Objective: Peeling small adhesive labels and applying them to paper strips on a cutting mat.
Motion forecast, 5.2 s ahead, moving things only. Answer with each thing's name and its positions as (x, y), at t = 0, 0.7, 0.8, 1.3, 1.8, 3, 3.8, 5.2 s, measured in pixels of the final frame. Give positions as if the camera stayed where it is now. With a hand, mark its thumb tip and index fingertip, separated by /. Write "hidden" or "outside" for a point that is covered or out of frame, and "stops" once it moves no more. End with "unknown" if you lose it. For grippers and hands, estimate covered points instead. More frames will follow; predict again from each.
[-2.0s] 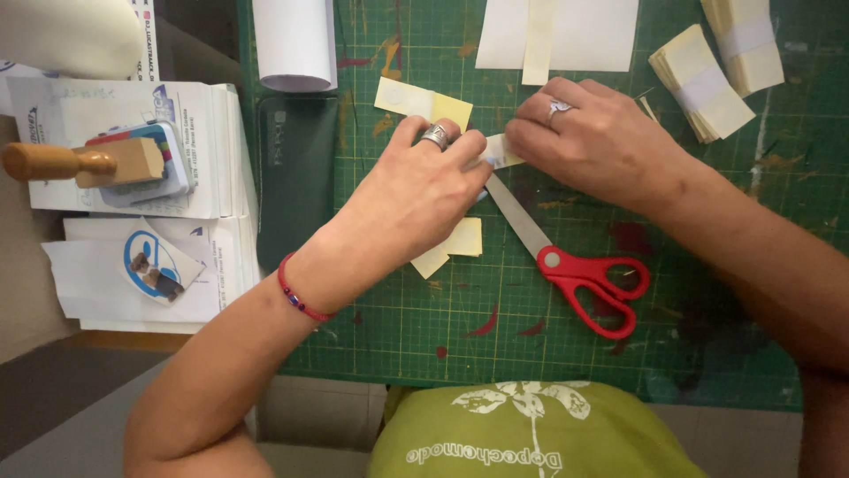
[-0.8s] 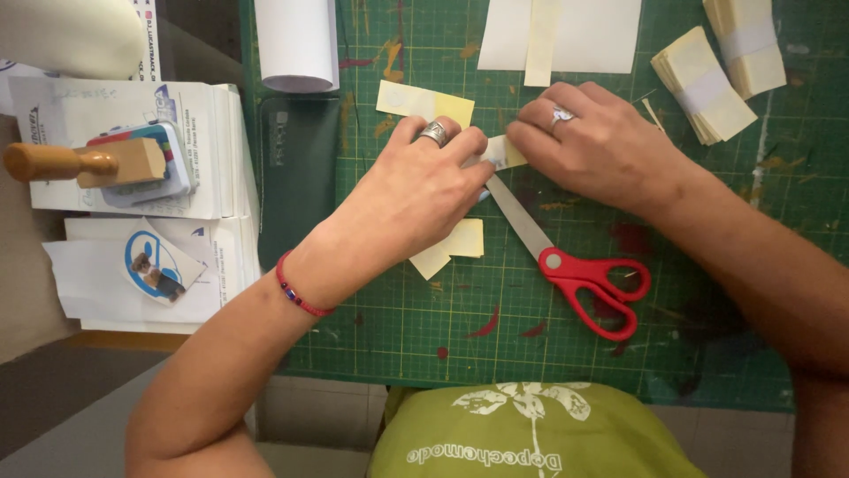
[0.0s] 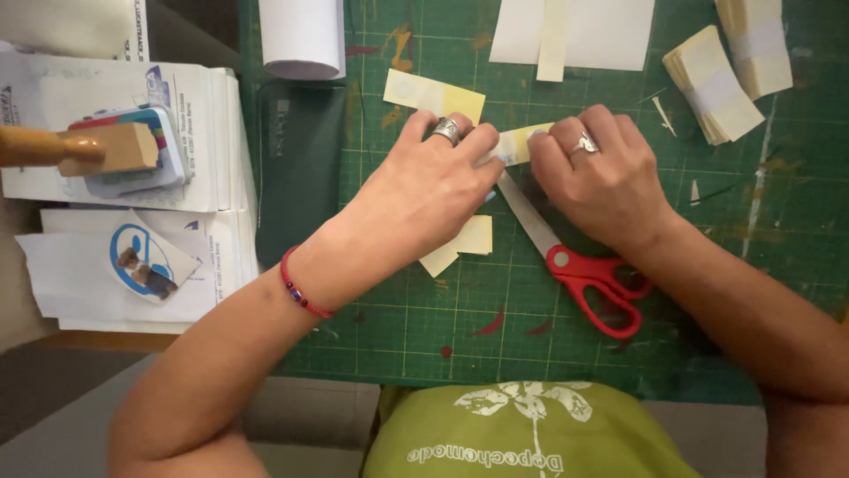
right hand: (558, 119)/(563, 165) (543, 132)/(547, 158) (539, 135)/(546, 154) (532, 134)/(545, 155) stops

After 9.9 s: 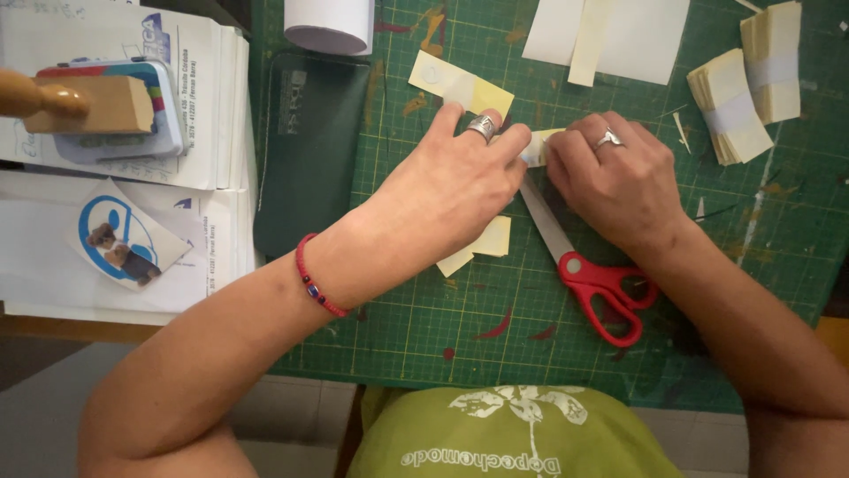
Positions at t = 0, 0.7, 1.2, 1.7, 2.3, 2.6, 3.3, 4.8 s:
pale yellow paper strip: (536, 147) (540, 146) (541, 147) (542, 147) (549, 146) (549, 146) (546, 148) (560, 145)
left hand: (495, 173)/(496, 174) (498, 175)/(502, 173) (495, 175)/(504, 174) (496, 175)/(506, 174) (495, 178)/(517, 157) (498, 176)/(515, 163) (494, 177)/(509, 165) (493, 173)/(536, 159)
right hand: (553, 136)/(567, 151) (576, 138)/(583, 168) (578, 141)/(582, 169) (573, 150)/(576, 162) (606, 134)/(591, 122) (606, 143)/(583, 134) (615, 131)/(570, 137) (522, 252)/(575, 195)

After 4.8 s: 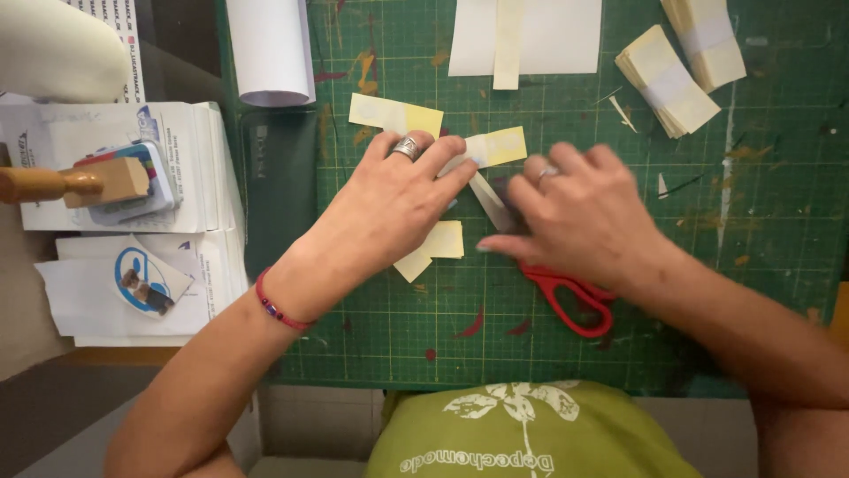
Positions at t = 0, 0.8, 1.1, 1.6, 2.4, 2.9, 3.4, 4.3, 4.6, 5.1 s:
red-handled scissors: (547, 276) (548, 268) (547, 268) (537, 257) (555, 269) stops
left hand: (430, 183)/(466, 164) (412, 172)/(466, 167) (409, 165)/(465, 168) (412, 165)/(465, 169) (433, 179)/(460, 167) (441, 176)/(465, 162) (445, 191)/(474, 156) (429, 189)/(442, 178) (452, 188)/(477, 159) (455, 192)/(477, 169)
right hand: (478, 251)/(524, 190) (497, 235)/(530, 215) (497, 236)/(535, 217) (496, 245)/(528, 224) (540, 155)/(507, 149) (549, 152)/(496, 143) (522, 164)/(491, 144) (539, 151)/(506, 137) (538, 146)/(520, 132) (519, 135)/(527, 138)

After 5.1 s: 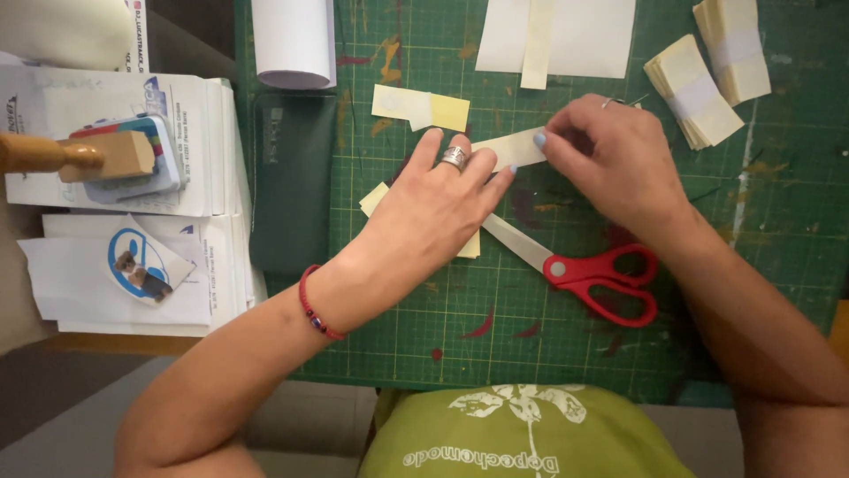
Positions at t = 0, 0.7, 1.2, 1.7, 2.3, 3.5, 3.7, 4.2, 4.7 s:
pale yellow paper strip: (507, 151) (506, 150) (505, 148) (506, 150) (508, 148) (521, 158) (522, 156) (524, 149) (531, 172)
left hand: (475, 189)/(500, 167) (464, 188)/(477, 177) (467, 186)/(477, 179) (458, 192)/(477, 175) (460, 202)/(485, 169) (464, 151)/(473, 147) (468, 154)/(477, 149) (471, 146)/(482, 148) (491, 153)/(502, 165)
right hand: (543, 136)/(550, 139) (544, 137)/(560, 141) (558, 159)/(514, 150) (593, 146)/(552, 141) (570, 153)/(541, 138) (555, 170)/(564, 138) (562, 165)/(564, 140) (572, 151)/(559, 124) (541, 184)/(543, 133)

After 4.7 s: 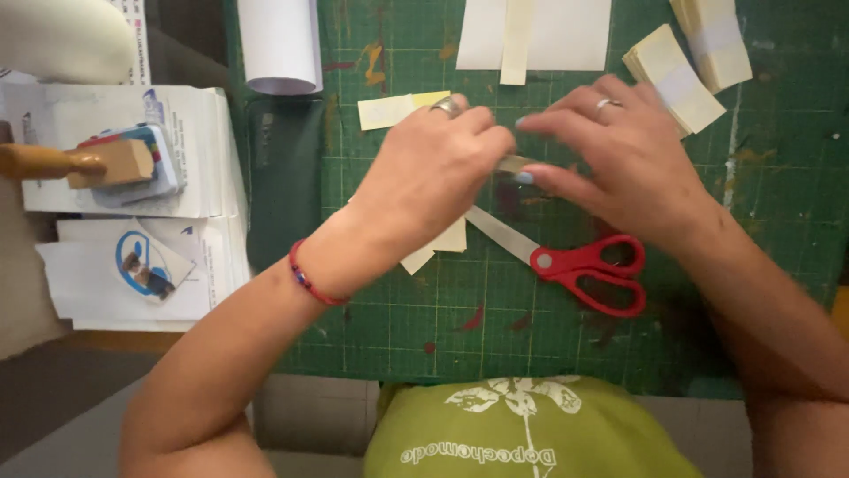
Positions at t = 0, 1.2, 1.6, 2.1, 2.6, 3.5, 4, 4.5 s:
pale yellow paper strip: (515, 165) (441, 240) (424, 230) (422, 233) (425, 226) (560, 181) (538, 183) (535, 200)
pale yellow paper strip: (417, 259) (417, 259) (417, 259) (417, 259) (417, 259) (407, 211) (407, 185) (405, 209)
left hand: (475, 147)/(485, 158) (390, 226)/(384, 232) (370, 218)/(362, 223) (383, 219)/(371, 225) (371, 221)/(362, 228) (334, 200)/(354, 206) (347, 204)/(346, 182) (348, 210)/(367, 194)
right hand: (526, 176)/(526, 125) (490, 243)/(503, 245) (478, 233)/(497, 243) (414, 231)/(403, 212) (456, 229)/(472, 226) (591, 198)/(611, 223) (569, 205)/(599, 226) (566, 217)/(588, 240)

